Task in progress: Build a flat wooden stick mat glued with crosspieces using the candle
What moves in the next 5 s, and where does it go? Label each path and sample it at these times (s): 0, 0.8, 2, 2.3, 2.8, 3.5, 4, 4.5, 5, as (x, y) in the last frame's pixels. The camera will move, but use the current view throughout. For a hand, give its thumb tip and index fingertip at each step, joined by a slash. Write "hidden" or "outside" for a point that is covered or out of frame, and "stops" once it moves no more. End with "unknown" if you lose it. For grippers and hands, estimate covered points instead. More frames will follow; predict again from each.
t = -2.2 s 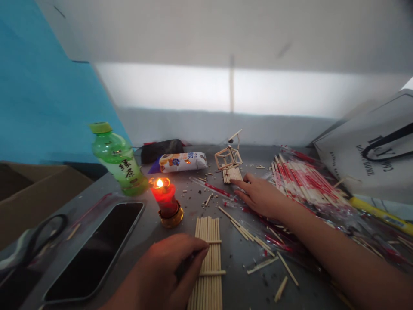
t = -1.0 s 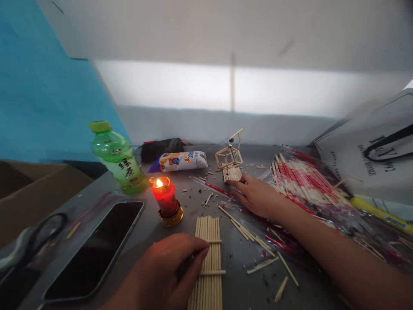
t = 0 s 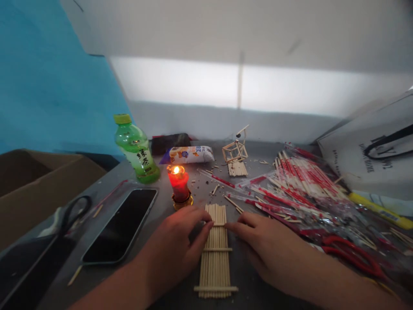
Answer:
flat wooden stick mat with crosspieces: (216, 251) (216, 241) (228, 245) (230, 244) (231, 250) (218, 238) (222, 248) (227, 256) (227, 256)
left hand: (211, 224)/(214, 228) (223, 266)/(224, 219) (232, 242)/(232, 238) (235, 246)/(235, 240) (236, 245)/(241, 237) (223, 220)/(218, 212) (228, 224)/(225, 219) (235, 235)/(237, 223) (235, 237)/(238, 225)
right hand: (245, 245)/(223, 235) (241, 261)/(221, 261) (246, 204)/(243, 200) (246, 207)/(239, 217) (244, 210)/(232, 216) (272, 242)/(258, 237) (270, 247)/(265, 250) (239, 239)/(238, 237) (236, 237)/(234, 233)

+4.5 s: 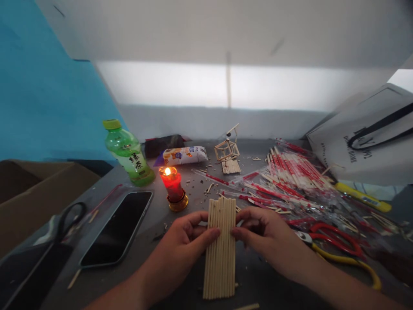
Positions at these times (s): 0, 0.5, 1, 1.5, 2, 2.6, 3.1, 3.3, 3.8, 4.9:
flat wooden stick mat with crosspieces: (220, 248) (220, 248) (210, 234) (210, 235) (207, 231) (211, 242) (215, 245) stops
short wooden crosspiece stick: (252, 238) (252, 238) (252, 238) (264, 222) (263, 201) (248, 197) (223, 197) (221, 197) (216, 197) (215, 202)
left hand: (225, 228)/(228, 218) (225, 230)/(229, 219) (215, 216)/(214, 209) (215, 216)/(213, 209) (209, 209)/(209, 203) (215, 217)/(217, 215) (217, 219)/(212, 204) (217, 221)/(211, 205) (217, 219)/(209, 201) (225, 230)/(228, 217)
right hand: (230, 232)/(230, 230) (228, 230)/(227, 227) (259, 219)/(255, 220) (267, 222)/(261, 226) (266, 211)/(265, 222) (252, 216)/(242, 211) (228, 214)/(217, 210) (231, 214)/(217, 208) (231, 209)/(220, 200) (230, 214)/(219, 204)

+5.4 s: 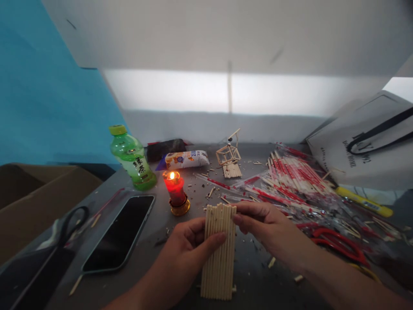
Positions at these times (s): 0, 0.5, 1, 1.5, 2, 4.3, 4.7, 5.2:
short wooden crosspiece stick: (219, 208) (220, 207) (225, 203) (230, 199) (233, 197) (224, 227) (225, 228) hidden
left hand: (231, 234)/(235, 224) (230, 234)/(233, 221) (229, 234)/(232, 221) (228, 233)/(229, 222) (217, 225)/(216, 210) (235, 239)/(228, 236) (234, 241)/(231, 243) (309, 226)/(319, 213)
right hand: (232, 220)/(222, 208) (233, 217)/(224, 211) (236, 220)/(224, 211) (237, 217)/(226, 211) (246, 200)/(239, 197) (320, 208)/(317, 209) (318, 203)/(317, 205) (314, 208)/(313, 214)

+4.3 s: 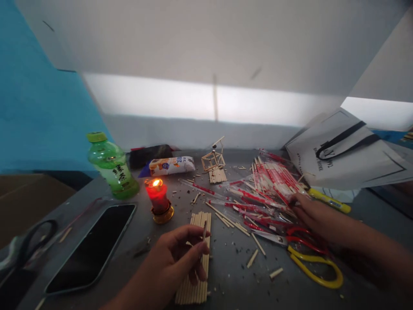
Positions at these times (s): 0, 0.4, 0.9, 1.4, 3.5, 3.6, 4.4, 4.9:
short wooden crosspiece stick: (205, 232) (206, 233) hidden hidden (250, 225) (239, 223) (169, 244) (178, 241)
small translucent glue stick: hidden hidden hidden hidden hidden (280, 193) (160, 178) (157, 180)
left hand: (214, 242)/(209, 241) (213, 244)/(211, 247) (281, 226)/(290, 213) (282, 206)/(280, 197) (263, 227)/(260, 205) (246, 236)/(241, 209) (173, 277)/(172, 222) (174, 272)/(172, 223)
right hand: (294, 208)/(292, 209) (291, 205)/(291, 206) (288, 209)/(287, 215) (305, 217)/(296, 202) unknown

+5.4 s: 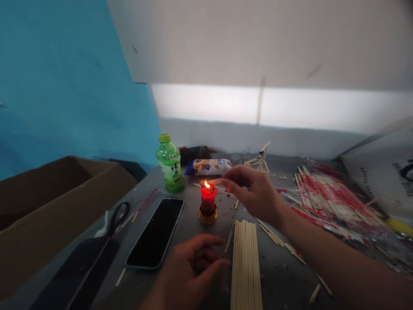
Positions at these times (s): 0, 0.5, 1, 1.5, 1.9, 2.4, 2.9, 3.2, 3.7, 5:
flat wooden stick mat with crosspieces: (246, 265) (246, 265) (246, 265) (246, 265) (246, 265) (246, 265) (246, 265) (246, 265) (253, 271) (247, 265)
short wooden crosspiece stick: (229, 239) (237, 257) (235, 263) (235, 261) (235, 262) (232, 267) (218, 272) hidden hidden hidden
small translucent glue stick: (215, 181) (215, 181) (215, 181) (215, 182) (215, 182) (214, 182) (216, 183) (230, 180) (265, 182) (219, 181)
left hand: (230, 261)/(226, 248) (223, 258)/(229, 262) (224, 255)/(223, 256) (224, 252)/(226, 257) (223, 251)/(225, 254) (222, 249)/(223, 252) (218, 243)/(217, 244) (222, 255)/(222, 256) (250, 256)/(238, 258) (236, 237)/(237, 238)
right hand: (223, 182)/(223, 181) (222, 183)/(222, 182) (222, 182)/(222, 182) (221, 182)/(223, 183) (221, 182)/(222, 183) (220, 183)/(222, 183) (222, 183)/(224, 183) (239, 181)/(239, 181) (272, 184)/(268, 183) (226, 181)/(226, 181)

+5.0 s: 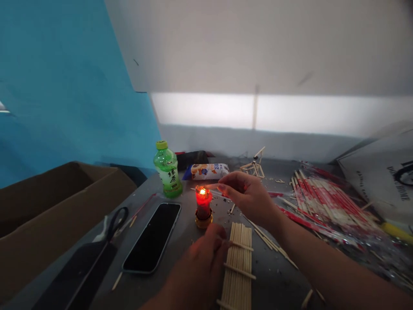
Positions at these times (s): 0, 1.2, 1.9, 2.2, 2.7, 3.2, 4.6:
short wooden crosspiece stick: hidden (228, 251) (235, 256) (235, 252) (237, 256) (235, 253) (238, 246)
small translucent glue stick: (212, 187) (213, 187) (248, 235) (250, 232) (247, 235) (245, 251) (249, 252)
left hand: (228, 242)/(230, 243) (244, 281)/(232, 229) (252, 299)/(239, 227) (245, 292)/(237, 222) (249, 298)/(240, 225) (250, 296)/(237, 223) (234, 251)/(229, 224)
right hand: (218, 187)/(219, 186) (220, 187)/(221, 187) (258, 236)/(258, 236) (261, 234)/(259, 233) (258, 239)/(258, 238) (256, 255)/(253, 250) (259, 253)/(257, 249)

